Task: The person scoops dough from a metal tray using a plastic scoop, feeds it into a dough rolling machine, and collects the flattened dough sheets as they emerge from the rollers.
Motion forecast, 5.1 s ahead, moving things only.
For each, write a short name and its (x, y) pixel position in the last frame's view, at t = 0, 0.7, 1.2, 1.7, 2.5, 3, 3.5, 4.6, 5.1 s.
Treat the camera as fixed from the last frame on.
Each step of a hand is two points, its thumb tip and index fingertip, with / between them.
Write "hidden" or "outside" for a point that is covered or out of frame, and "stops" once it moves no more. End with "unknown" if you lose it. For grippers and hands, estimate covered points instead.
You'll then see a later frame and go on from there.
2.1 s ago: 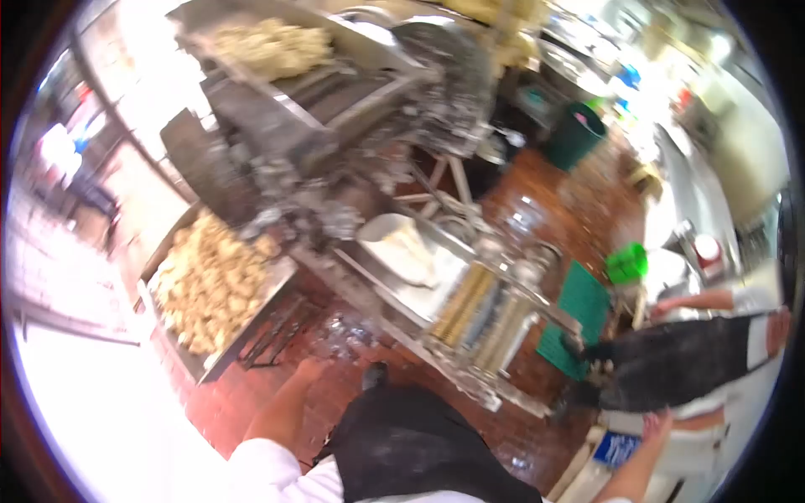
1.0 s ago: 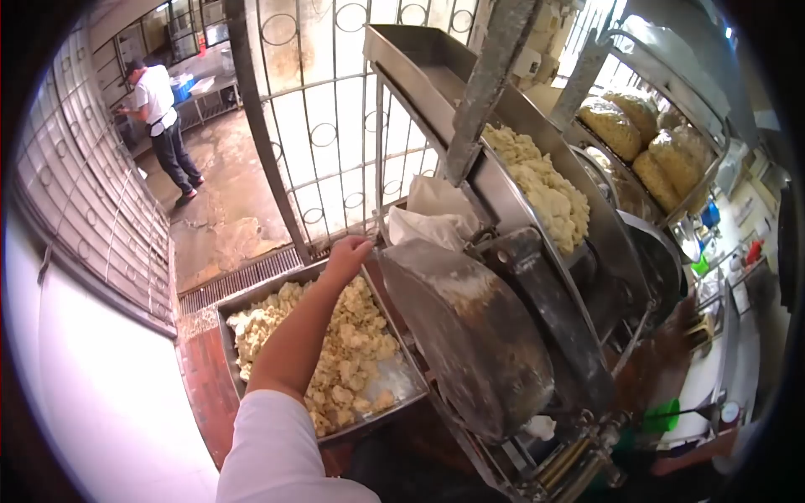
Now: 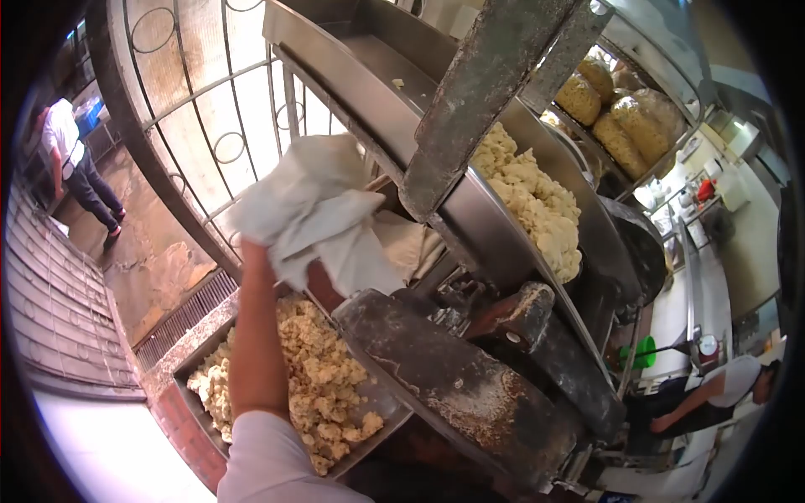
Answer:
plain white cloth: hidden (307, 345) (293, 375) (293, 375) (293, 375) (293, 375) (287, 354) (372, 244) (332, 237)
white sack cloth with blue print: (405, 244) (405, 244) (405, 244) (261, 297) (103, 356) (310, 479) (366, 456) (497, 490) (550, 500)

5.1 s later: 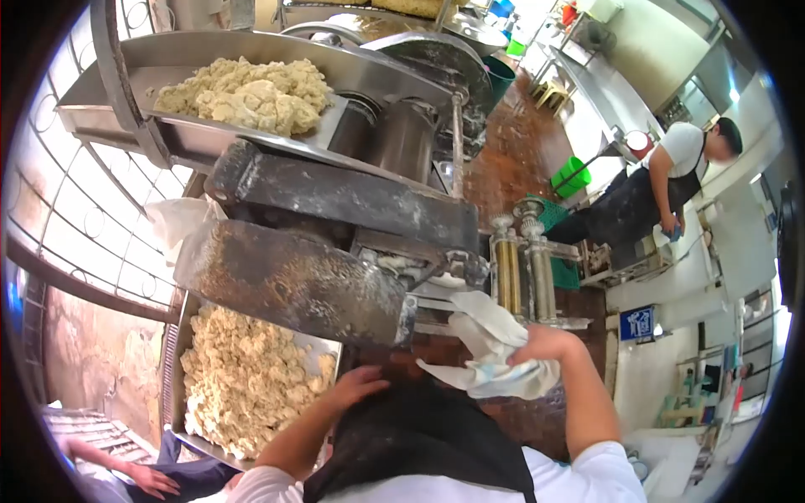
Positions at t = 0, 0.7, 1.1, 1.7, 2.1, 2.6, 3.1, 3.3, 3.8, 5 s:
white sack cloth with blue print: (493, 355) (455, 356) (491, 345) (349, 439) outside (276, 501) (290, 491) (286, 474) (247, 465) (362, 496)
left hand: (377, 382)/(377, 372) (439, 356)/(437, 350) (476, 345)/(472, 340) (325, 464)/(324, 454) outside outside/(235, 498) outside/(225, 493) outside/(213, 494) outside outside
right hand: (512, 367)/(515, 352) (564, 275)/(557, 278) (505, 321)/(492, 328) (381, 401)/(373, 393) outside (205, 489)/(183, 464) (275, 452)/(247, 406) (259, 443)/(228, 401) (271, 373)/(258, 335) (453, 428)/(444, 420)

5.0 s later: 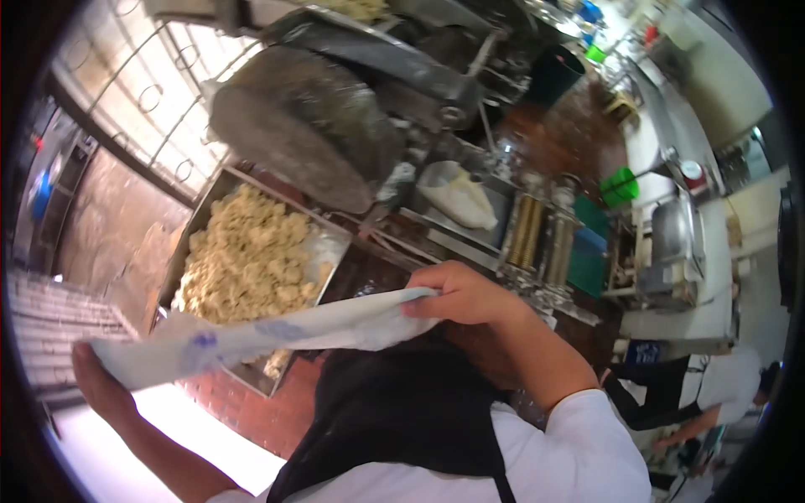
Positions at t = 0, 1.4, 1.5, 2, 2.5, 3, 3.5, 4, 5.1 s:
white sack cloth with blue print: (270, 336) (637, 310) (643, 313) (587, 317) (577, 340) (583, 327) stops
blue rag: (589, 241) (589, 241) (589, 241) (592, 234) (566, 240) (603, 226) (601, 174) (580, 184) (562, 188)
left hand: (78, 344)/(89, 336) (629, 317)/(623, 270) (629, 324)/(618, 249) (597, 341)/(579, 320) (591, 356)/(575, 345) (599, 346)/(579, 336) (600, 344)/(572, 332) (603, 339)/(580, 333) (605, 343)/(581, 337)
right hand: (408, 313)/(403, 306) (650, 309)/(643, 304) (656, 317)/(649, 313) (615, 237)/(613, 238) (582, 232)/(578, 236) (610, 206)/(607, 206) (614, 163)/(610, 164) (589, 165)/(587, 164) (565, 166)/(565, 168)

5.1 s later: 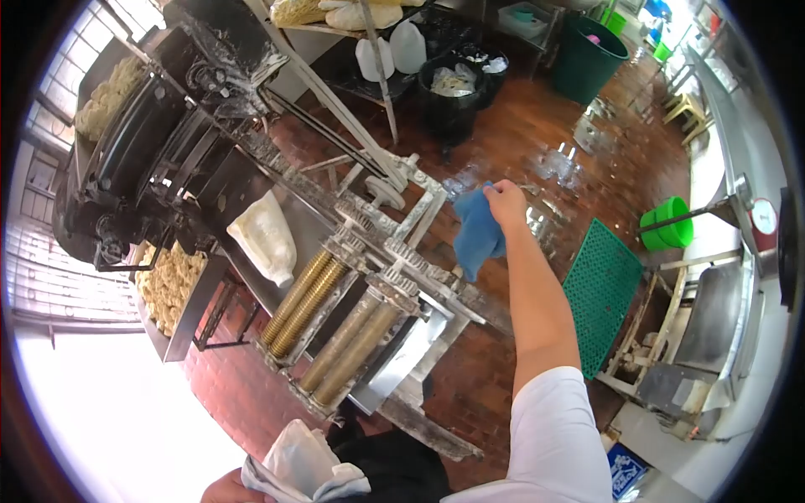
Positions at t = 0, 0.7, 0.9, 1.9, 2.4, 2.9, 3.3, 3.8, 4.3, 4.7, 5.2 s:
white sack cloth with blue print: (302, 465) (344, 470) (378, 419) (512, 320) (514, 315) (515, 326) (512, 315) (532, 329) (515, 321) (516, 323) (524, 327)
left hand: (270, 502)/(273, 472) (292, 502)/(302, 467) (318, 497)/(345, 440) (486, 374)/(482, 334) (498, 320)/(488, 287) (508, 305)/(495, 281) (479, 335)/(458, 310) (484, 331)/(479, 297) (494, 359)/(491, 324) (410, 459)/(416, 434) (277, 439)/(279, 428)
right hand: (485, 191)/(492, 194) (432, 414)/(380, 417) (431, 473)/(414, 439) (520, 316)/(532, 303) (525, 300)/(532, 300) (531, 321)/(534, 327) (522, 311)/(528, 310) (508, 311)/(519, 296) (552, 329)/(552, 337) (563, 337)/(565, 333) (407, 326)/(390, 325)

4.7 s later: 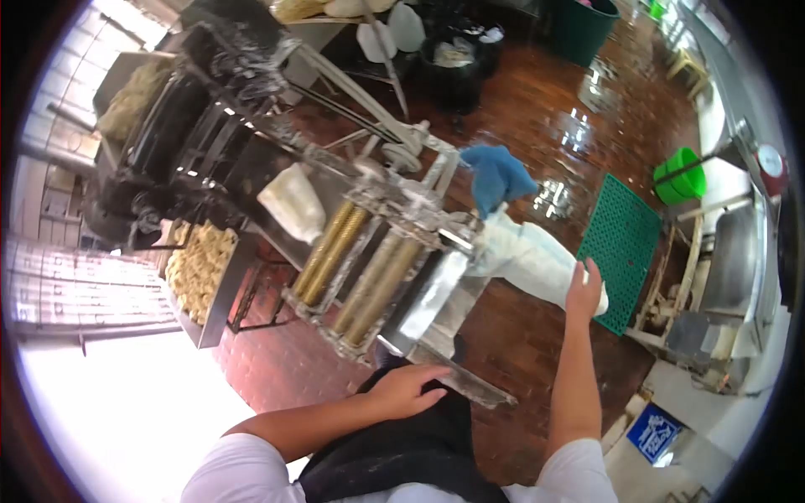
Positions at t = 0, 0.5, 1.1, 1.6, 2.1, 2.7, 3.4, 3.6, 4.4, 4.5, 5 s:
grey fine cutter roller unit: (380, 287) (381, 284) (434, 328) (465, 322) (505, 346) (511, 341) stops
brass grooved cutter roller unit: (330, 254) (330, 254) (330, 254) (330, 254) (330, 254) (330, 254) (334, 253) (335, 262) (453, 325) stops
left hand: (441, 392)/(446, 367) (310, 390)/(312, 380) (274, 367)/(274, 362) (265, 382)/(270, 379) (274, 364)/(275, 369) (281, 362)/(281, 365) (262, 370)/(267, 373) (260, 369)/(263, 372) (263, 367)/(265, 370) (261, 365)/(263, 368) (269, 353)/(271, 357)
right hand: (580, 265)/(582, 263) (431, 263)/(415, 269) (498, 292)/(463, 283) (515, 296)/(492, 291) (547, 319)/(524, 309) (559, 317)/(545, 323) (371, 225)/(354, 229) (378, 230)/(356, 230) (505, 300)/(485, 297) (503, 298)/(482, 297) (499, 296)/(486, 300)

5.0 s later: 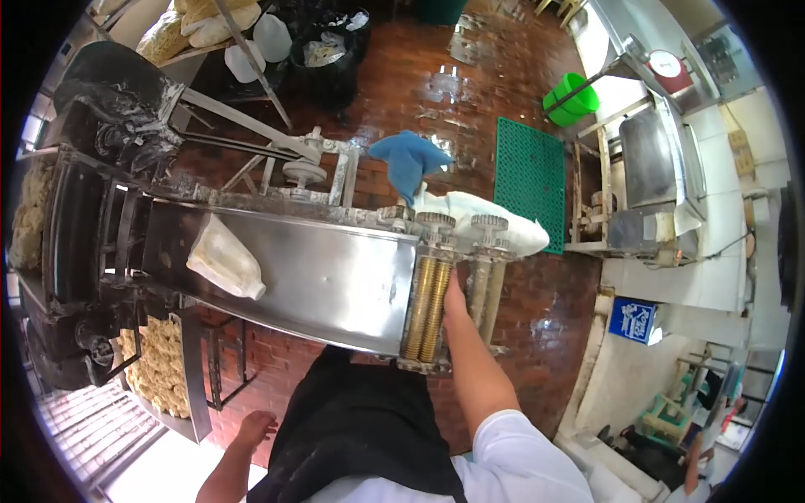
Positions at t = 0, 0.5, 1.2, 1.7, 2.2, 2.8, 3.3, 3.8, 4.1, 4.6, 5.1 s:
white plastic jug scoop: (225, 258) (225, 258) (225, 258) (225, 258) (225, 258) (208, 261) (321, 288) (397, 306) (369, 315) (343, 333) (343, 333)
left hand: (272, 417)/(275, 419) (331, 402)/(331, 403) (321, 430)/(320, 430) (294, 415)/(295, 416) (175, 389)/(182, 389) unknown
right hand: (454, 269)/(440, 276) (505, 266)/(483, 270) (509, 271)/(484, 275) (538, 276)/(518, 283) (298, 310)/(309, 302) (218, 289)/(223, 266) (372, 301)/(370, 288) (458, 323)/(465, 313) (431, 313)/(451, 279) (314, 257)/(321, 228) (167, 239)/(174, 231)

